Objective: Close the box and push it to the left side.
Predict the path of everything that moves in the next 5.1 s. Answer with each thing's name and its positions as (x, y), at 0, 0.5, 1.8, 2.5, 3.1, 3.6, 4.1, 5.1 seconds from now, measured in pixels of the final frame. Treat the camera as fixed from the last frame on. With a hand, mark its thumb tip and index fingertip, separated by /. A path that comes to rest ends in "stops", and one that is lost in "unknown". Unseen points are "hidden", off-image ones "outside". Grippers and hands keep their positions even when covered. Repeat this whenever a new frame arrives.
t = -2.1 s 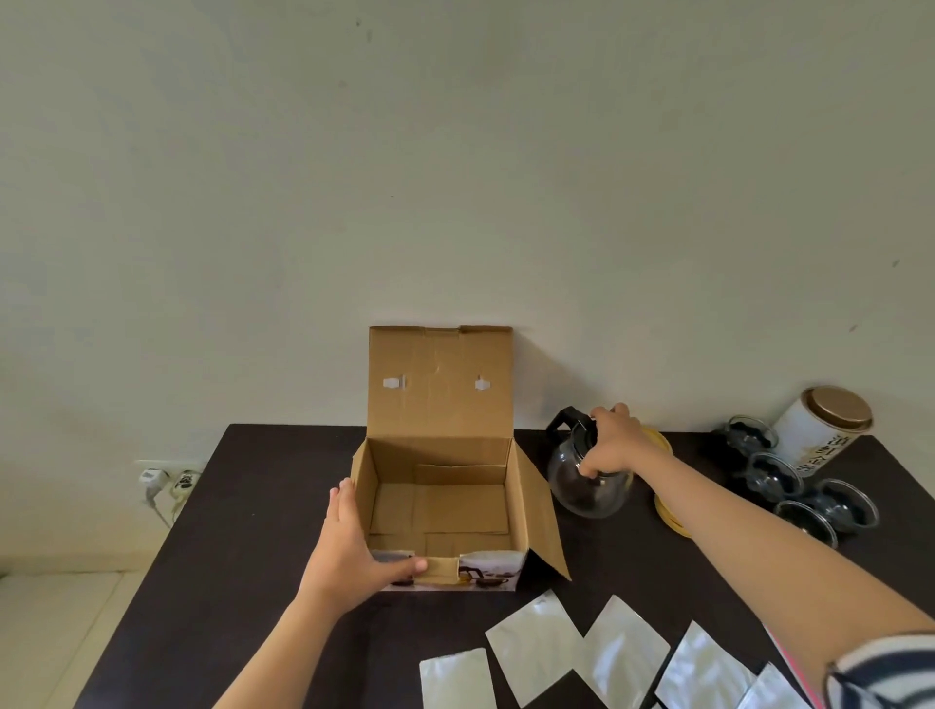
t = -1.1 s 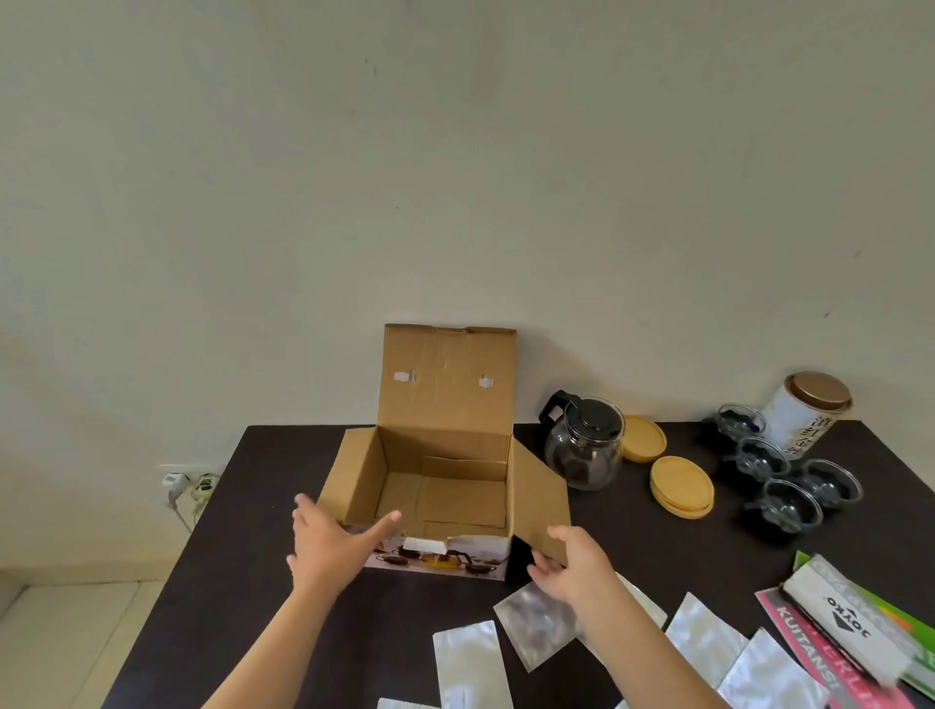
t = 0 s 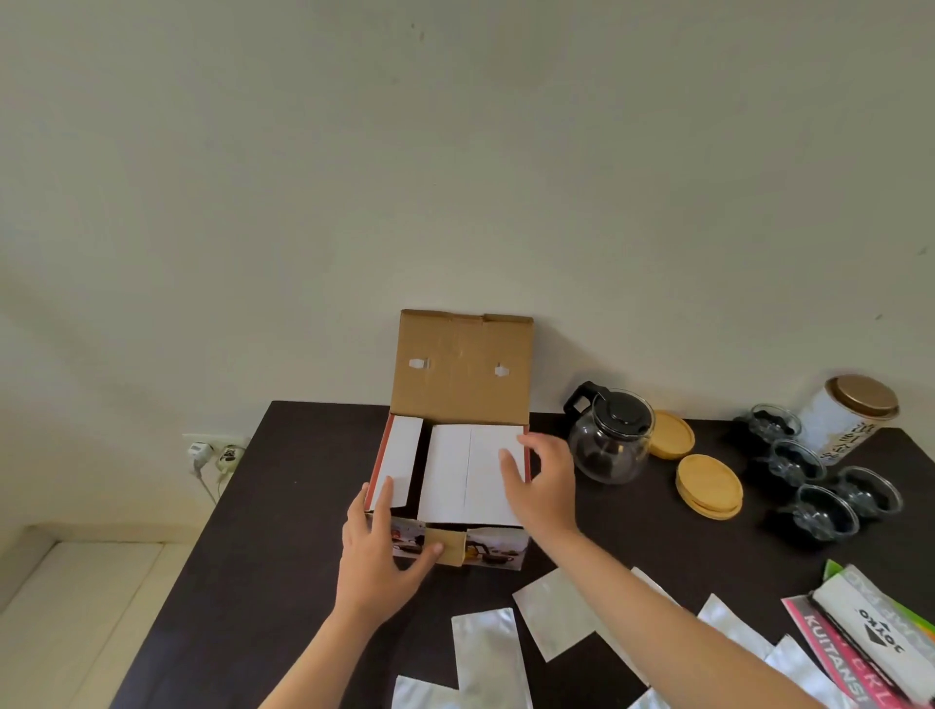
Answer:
red cardboard tea set box: (456, 479) (456, 478) (449, 488) (453, 484) (454, 484) (454, 484) (454, 485) (459, 417)
left hand: (443, 543)/(388, 474) (443, 543)/(391, 474) (386, 507)/(363, 467) (377, 500)/(372, 483) (376, 501)/(378, 487) (374, 503)/(376, 486) (376, 503)/(378, 487) (401, 422)/(404, 415)
right hand: (502, 452)/(512, 439) (485, 403)/(547, 358) (488, 526)/(495, 473) (473, 543)/(467, 511) (461, 532)/(451, 520) (457, 546)/(453, 527) (457, 527)/(478, 485) (470, 425)/(523, 395)

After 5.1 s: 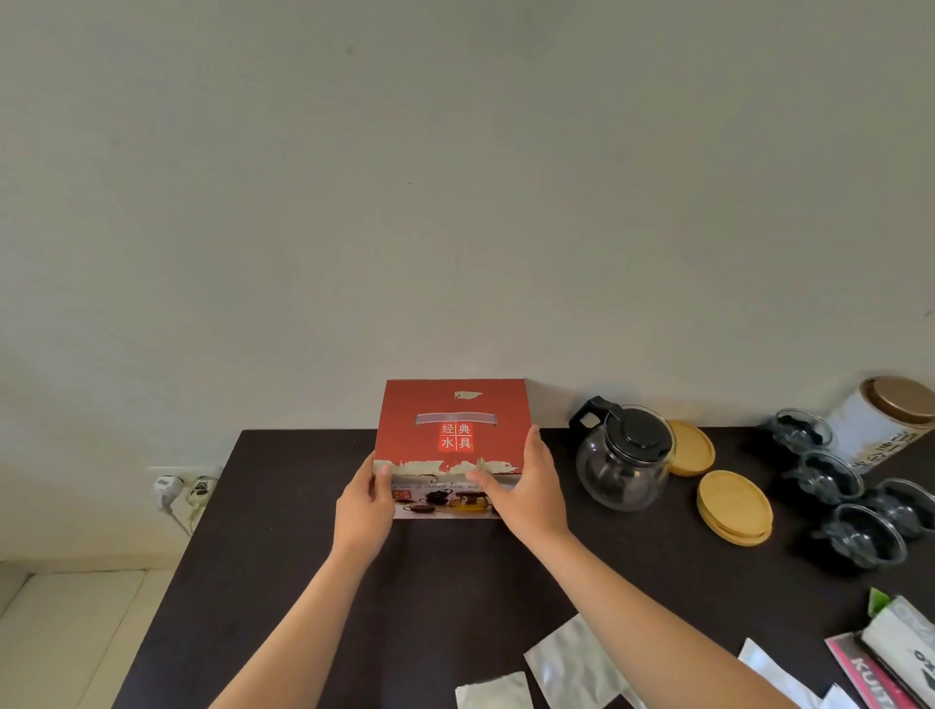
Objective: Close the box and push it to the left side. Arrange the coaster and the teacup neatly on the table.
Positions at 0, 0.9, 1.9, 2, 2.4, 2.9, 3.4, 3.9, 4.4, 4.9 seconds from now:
red cardboard tea set box: (453, 446) (484, 444) stops
round wooden coaster: (735, 504) (735, 504) (725, 503) (716, 504) (717, 503) (770, 508) (770, 505) (785, 513) (762, 513) (764, 514)
left hand: (386, 462)/(390, 450) (487, 513)/(427, 495) (728, 571)/(597, 521) (728, 570)/(598, 521) (731, 566)/(606, 524) (728, 564)/(603, 524) (708, 570)/(602, 521) (677, 547)/(582, 520) stops
right hand: (467, 466)/(526, 420) (600, 520)/(619, 481) (717, 544)/(727, 474) (705, 543)/(720, 477) (700, 539)/(720, 479) (776, 551)/(749, 467) (769, 551)/(753, 462) (785, 554)/(774, 478) (754, 558)/(734, 472) (678, 472)/(691, 423)

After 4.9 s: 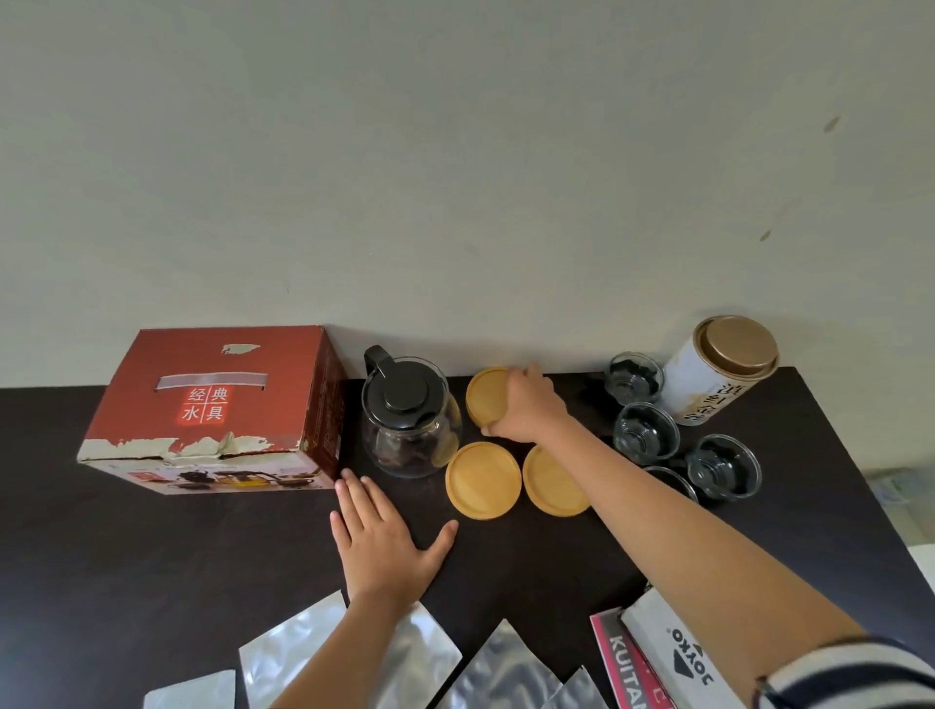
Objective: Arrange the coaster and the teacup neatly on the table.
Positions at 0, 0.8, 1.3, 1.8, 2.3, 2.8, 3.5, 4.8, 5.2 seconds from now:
round wooden coaster: (497, 398) (547, 392) (550, 398) stops
glass teacup with black handle: (633, 379) (633, 379) (633, 379) (629, 376) (622, 368) (491, 385) (487, 393) stops
glass teacup with black handle: (644, 434) (644, 434) (644, 434) (644, 434) (644, 434) (644, 434) (644, 434) (565, 386) (563, 389)
right hand: (479, 431)/(512, 371) (536, 433)/(547, 376) (535, 427)/(545, 392) (601, 385)/(631, 365) (598, 386)/(632, 374) (468, 400)/(501, 360) (498, 413)/(530, 370) (550, 404)/(577, 348) (545, 418)/(577, 354)

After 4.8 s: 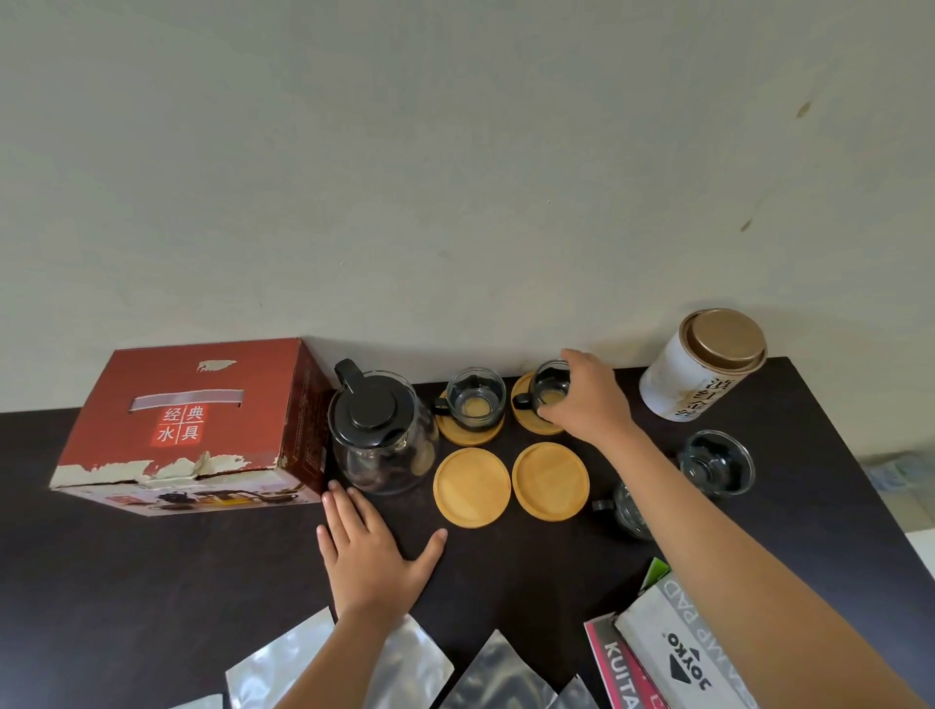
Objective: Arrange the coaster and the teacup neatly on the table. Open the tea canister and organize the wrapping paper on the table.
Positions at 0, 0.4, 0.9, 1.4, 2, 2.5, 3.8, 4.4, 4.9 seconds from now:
glass teacup with black handle: (636, 509) (636, 509) (660, 508) (639, 493) (473, 479) stops
glass teacup with black handle: (714, 463) (714, 463) (714, 463) (714, 463) (714, 463) (714, 463) (568, 474) stops
left hand: (441, 529)/(353, 496) (441, 529)/(353, 496) (441, 529)/(352, 495) (441, 530)/(353, 497) (442, 527)/(353, 496) (442, 528)/(352, 496) (442, 530)/(353, 497) (419, 513)/(352, 489) (618, 446)/(573, 405)
right hand: (538, 406)/(564, 348) (534, 421)/(564, 355) (628, 520)/(701, 476) (598, 506)/(650, 483) (443, 505)/(495, 456) (554, 480)/(605, 454) (534, 468)/(602, 455) (545, 473)/(616, 460) (688, 405)/(730, 379)

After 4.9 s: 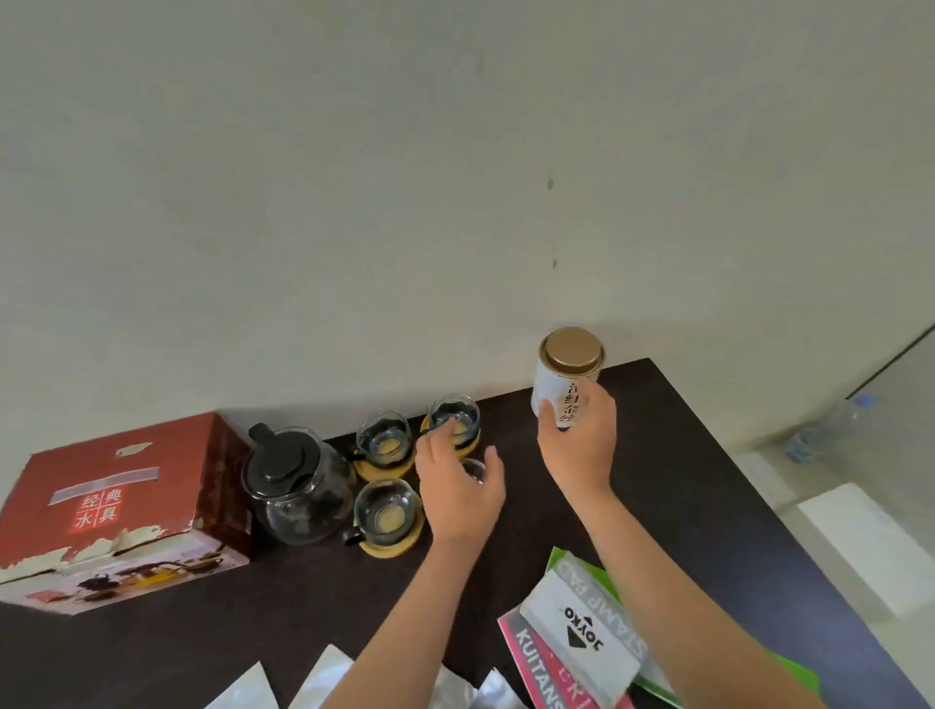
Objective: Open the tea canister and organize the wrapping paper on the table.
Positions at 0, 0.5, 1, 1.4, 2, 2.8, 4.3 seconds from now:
white tea canister: (562, 383) (553, 374) (541, 380) (536, 386) stops
round gold canister lid: (571, 351) (566, 346) (587, 363) (559, 470) (550, 463) (546, 474) (546, 474)
bunch of silver foil wrappers: (336, 684) (336, 684) (336, 684) (336, 684) (336, 684) (336, 684) outside
left hand: (491, 449)/(453, 422) (586, 398)/(540, 360) (565, 402)/(525, 368) (559, 405)/(514, 369) (548, 412)/(476, 371) outside outside
right hand: (541, 404)/(570, 379) (538, 367)/(581, 319) (554, 380)/(605, 340) (530, 486)/(579, 437) (524, 500)/(571, 448) outside outside/(292, 672)

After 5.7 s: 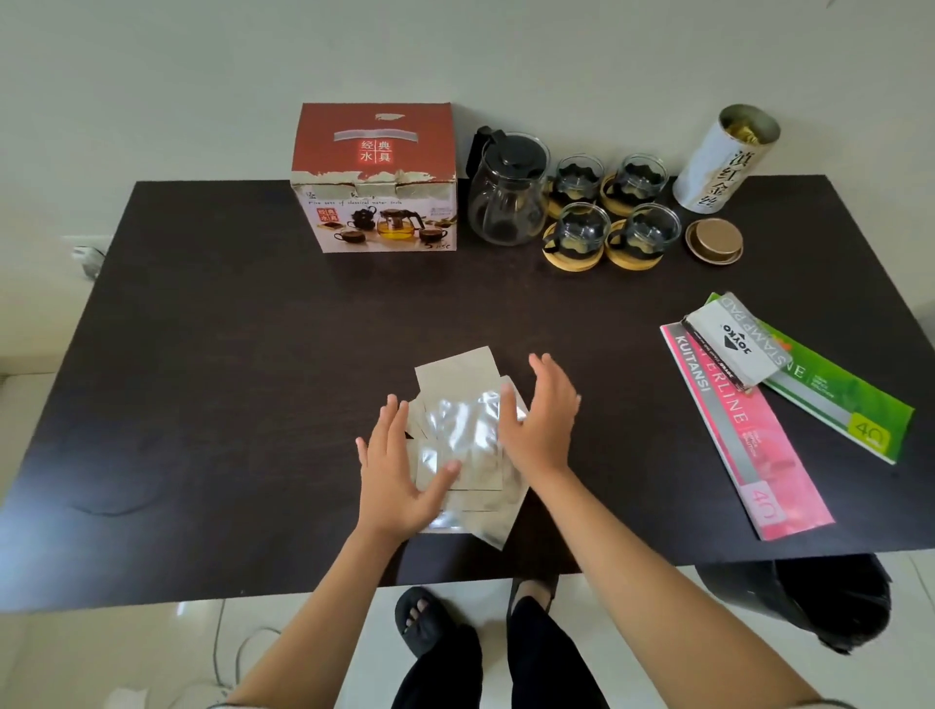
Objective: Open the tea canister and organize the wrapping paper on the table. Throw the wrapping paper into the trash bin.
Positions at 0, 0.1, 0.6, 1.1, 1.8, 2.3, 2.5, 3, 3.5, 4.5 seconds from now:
bunch of silver foil wrappers: (467, 446) (469, 444) (470, 448) (455, 444) (482, 431) (659, 482) (725, 519) (740, 590) hidden hidden
left hand: (457, 459)/(405, 400) (482, 513)/(410, 416) (487, 523)/(405, 428) (433, 489)/(400, 407) (494, 489)/(452, 429) (827, 568)/(819, 553) outside/(934, 589) (907, 600)/(902, 594) (899, 581)/(842, 544) (764, 574)/(739, 560)
right hand: (508, 385)/(532, 357) (484, 370)/(505, 330) (505, 418)/(529, 385) (448, 445)/(480, 415) (501, 464)/(516, 432) (857, 563)/(858, 538) outside outside outside (846, 552)/(826, 533)

